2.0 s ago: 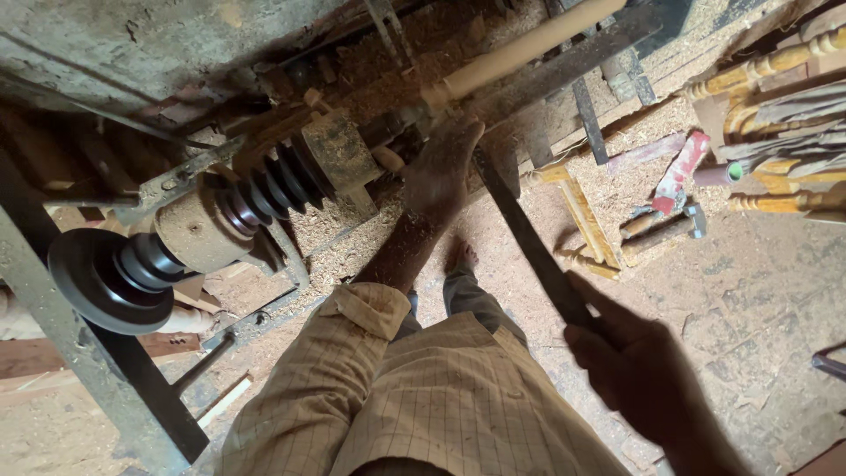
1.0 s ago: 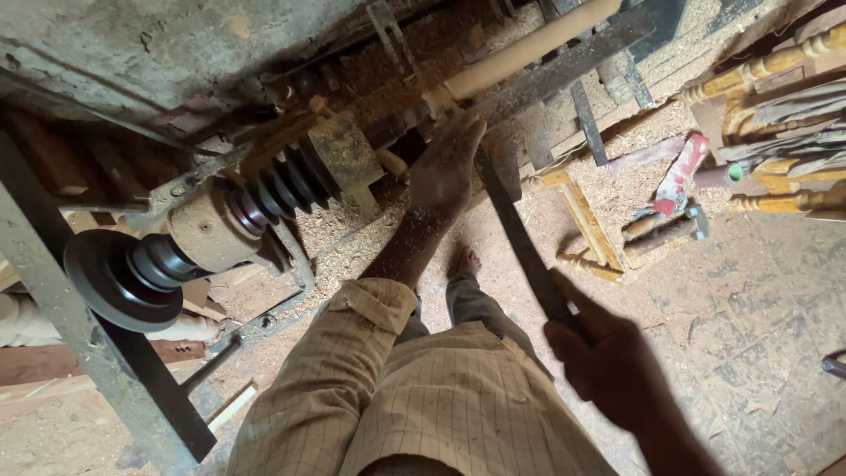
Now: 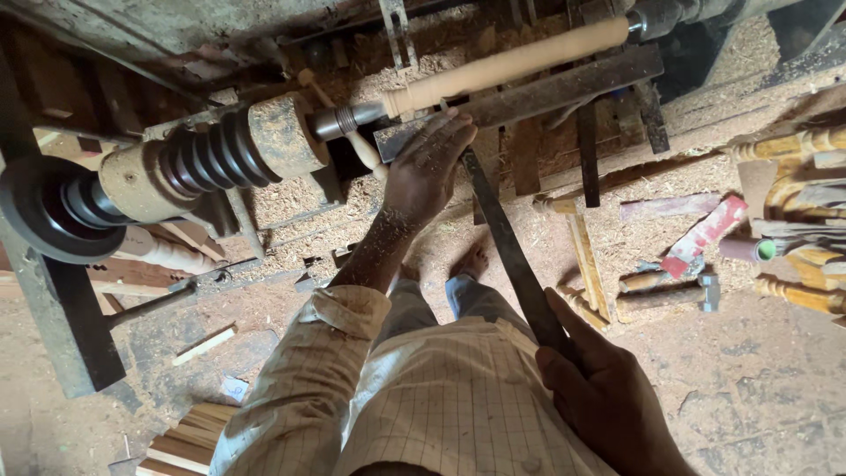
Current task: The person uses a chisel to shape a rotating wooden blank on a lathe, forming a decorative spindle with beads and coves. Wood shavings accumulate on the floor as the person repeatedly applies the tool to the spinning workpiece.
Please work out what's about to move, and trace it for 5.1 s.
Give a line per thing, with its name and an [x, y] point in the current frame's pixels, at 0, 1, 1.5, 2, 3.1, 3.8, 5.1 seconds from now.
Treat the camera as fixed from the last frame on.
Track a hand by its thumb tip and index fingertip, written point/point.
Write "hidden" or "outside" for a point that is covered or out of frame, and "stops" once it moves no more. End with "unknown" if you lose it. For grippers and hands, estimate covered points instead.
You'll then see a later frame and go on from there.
long dark metal chisel: [506, 241] [515, 240] [495, 241] [509, 241] [534, 222] [514, 230] [480, 245]
right hand: [541, 350]/[552, 299] [556, 343]/[561, 291] [520, 353]/[538, 300] [549, 347]/[559, 294] [599, 327]/[590, 272] [550, 332]/[558, 278] [489, 346]/[518, 302]

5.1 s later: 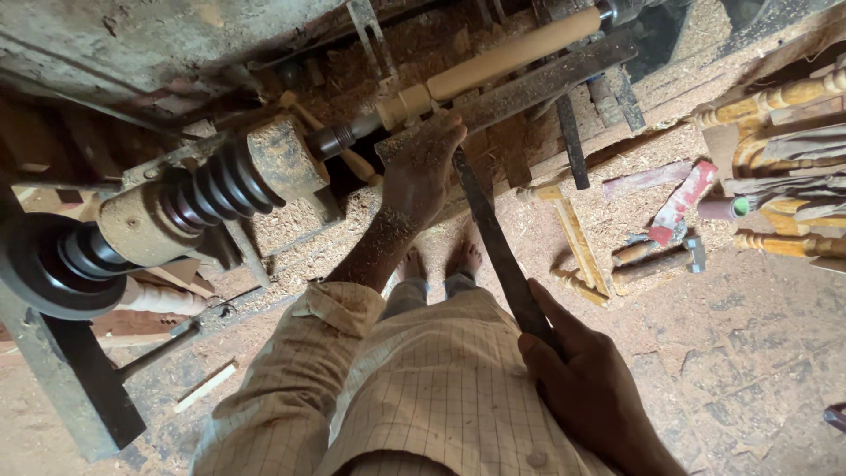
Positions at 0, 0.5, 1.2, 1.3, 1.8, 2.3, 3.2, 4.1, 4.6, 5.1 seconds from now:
long dark metal chisel: [494, 239] [535, 233] [536, 220] [526, 221] [518, 223] [529, 222] [527, 223] [562, 195] [549, 206] [561, 199]
left hand: [446, 147]/[460, 129] [474, 139]/[487, 120] [473, 137]/[483, 122] [469, 137]/[481, 122] [469, 138]/[482, 121] [466, 138]/[480, 122] [472, 133]/[484, 119] [468, 125]/[481, 107] [475, 136]/[487, 114] [460, 131]/[478, 108]
right hand: [520, 335]/[538, 289] [570, 325]/[575, 273] [594, 314]/[588, 267] [582, 322]/[583, 273] [555, 322]/[566, 273] [587, 318]/[585, 269] [573, 319]/[572, 273] [637, 266]/[609, 220] [610, 294]/[603, 238] [627, 275]/[606, 229]

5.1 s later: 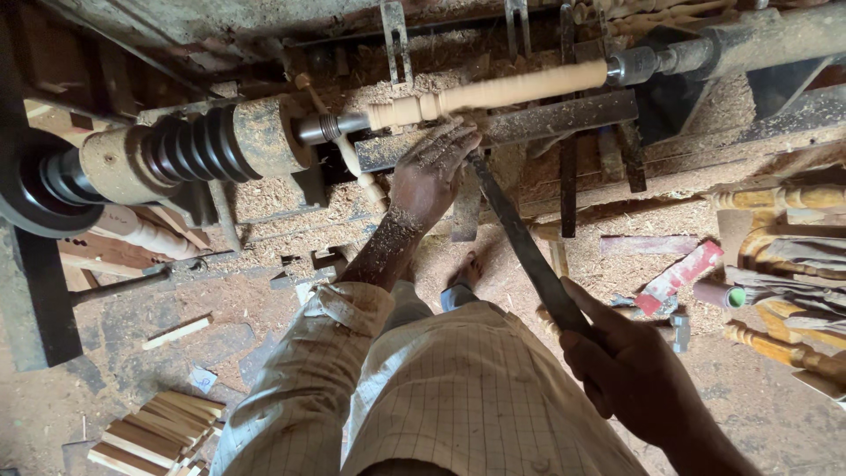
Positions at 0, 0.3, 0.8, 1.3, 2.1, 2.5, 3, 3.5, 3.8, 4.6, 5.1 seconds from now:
long dark metal chisel: [522, 242] [529, 238] [516, 251] [497, 251] [535, 258] [564, 233] [605, 218] [622, 204] [652, 182] [713, 204] [677, 222]
finished pale wooden sample spindle: [341, 141] [341, 141] [341, 141] [341, 141] [341, 141] [341, 141] [343, 146] [397, 212] [416, 267] [499, 112] [495, 107]
left hand: [455, 151]/[476, 133] [450, 143]/[475, 125] [469, 169]/[480, 143] [460, 168]/[472, 141] [499, 172]/[507, 149] [472, 217]/[471, 202] [368, 142]/[348, 161] [405, 256]/[401, 256] [381, 294]/[378, 274] [479, 131]/[483, 95] [484, 138]/[488, 89]
right hand: [563, 334]/[561, 283] [574, 327]/[568, 269] [551, 349]/[552, 288] [514, 355]/[534, 300] [562, 363]/[580, 315] [601, 339]/[612, 342] [649, 329]/[661, 334] [661, 323]/[670, 329] [663, 316]/[667, 325] [668, 358]/[673, 361] [657, 374]/[658, 379]

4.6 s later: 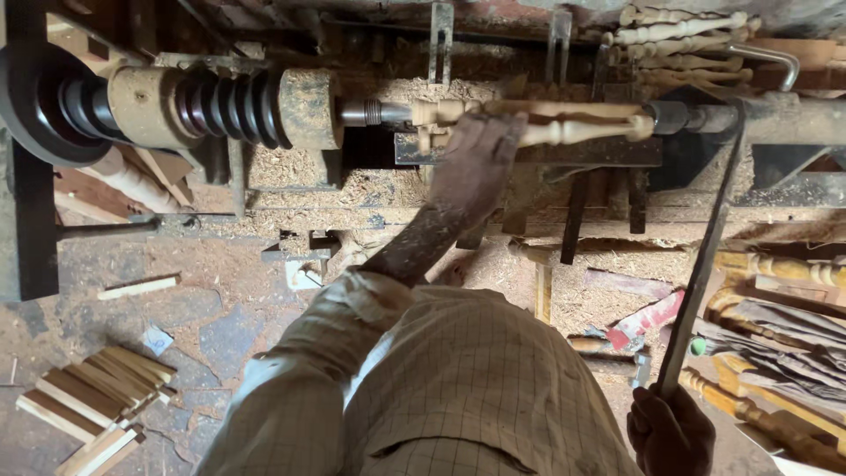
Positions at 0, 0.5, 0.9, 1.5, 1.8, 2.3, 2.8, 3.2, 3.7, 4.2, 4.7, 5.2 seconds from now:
long dark metal chisel: [706, 258] [668, 268] [612, 282] [581, 282] [569, 286] [565, 265] [563, 263] [563, 262] [555, 259] [561, 277] [543, 279] [559, 268]
finished pale wooden sample spindle: [535, 134] [531, 128] [531, 126] [529, 125] [528, 127] [527, 128] [470, 210] [368, 206] [390, 132] stops
left hand: [508, 147]/[519, 113] [508, 154]/[524, 109] [509, 153]/[520, 108] [507, 149]/[520, 109] [503, 147]/[512, 126] [493, 156]/[509, 115] [434, 247]/[445, 211] [348, 253]/[354, 213] [493, 228]/[509, 201] [534, 189]/[557, 173] [534, 178]/[557, 173] [531, 183]/[560, 170]
right hand: [640, 393]/[644, 397] [626, 406]/[627, 410] [612, 406]/[614, 417] [600, 408]/[607, 411] [587, 397]/[592, 409] [571, 366]/[573, 398] [571, 360]/[575, 381] [572, 364]/[580, 362] [563, 375]/[585, 338] [574, 375]/[593, 335] [542, 374]/[565, 343] [561, 370]/[583, 333]

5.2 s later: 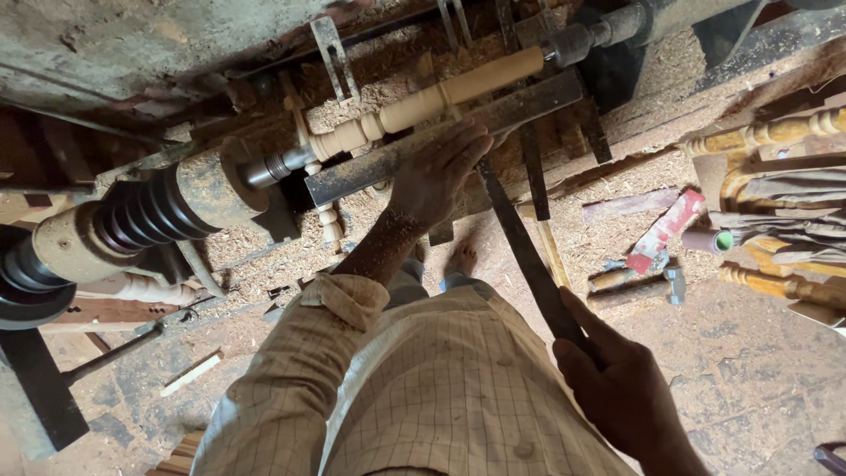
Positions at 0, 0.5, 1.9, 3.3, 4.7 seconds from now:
long dark metal chisel: [521, 238] [536, 229] [492, 265] [473, 268] [587, 209]
left hand: [468, 160]/[488, 138] [474, 152]/[486, 135] [460, 173]/[472, 147] [450, 167]/[468, 150] [512, 139]/[513, 122]
right hand: [552, 342]/[568, 293] [586, 320]/[588, 275] [511, 360]/[529, 306] [475, 377]/[506, 331] [653, 291]/[647, 238]

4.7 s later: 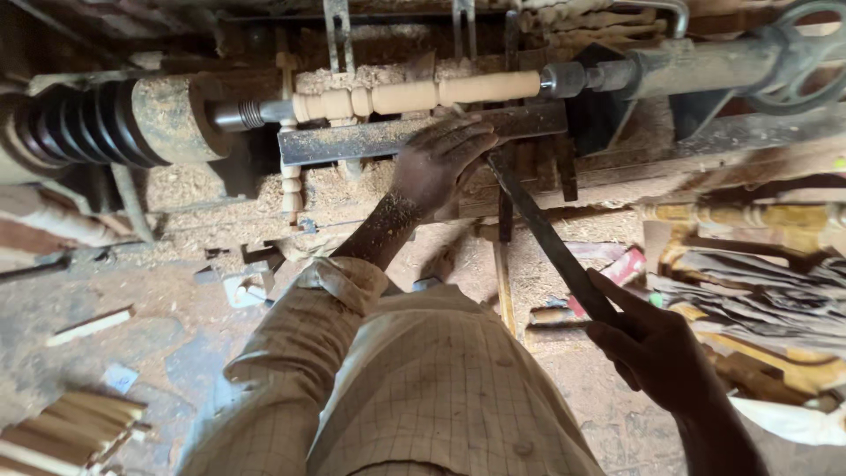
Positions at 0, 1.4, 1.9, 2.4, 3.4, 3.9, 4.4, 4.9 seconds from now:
long dark metal chisel: [546, 238] [529, 233] [497, 253] [490, 262] [449, 268] [459, 268] [551, 228] [449, 270]
left hand: [492, 154]/[497, 138] [467, 149]/[475, 132] [460, 164]/[469, 153] [448, 179]/[457, 152] [438, 163]/[455, 152] [442, 167]/[457, 155] [451, 164]/[451, 141] [437, 168]/[454, 154]
right hand: [588, 327]/[592, 277] [574, 319]/[577, 275] [528, 358]/[548, 309] [507, 375]/[533, 316] [437, 375]/[479, 327] [449, 381]/[490, 326] [615, 305]/[609, 262] [440, 388]/[477, 336]

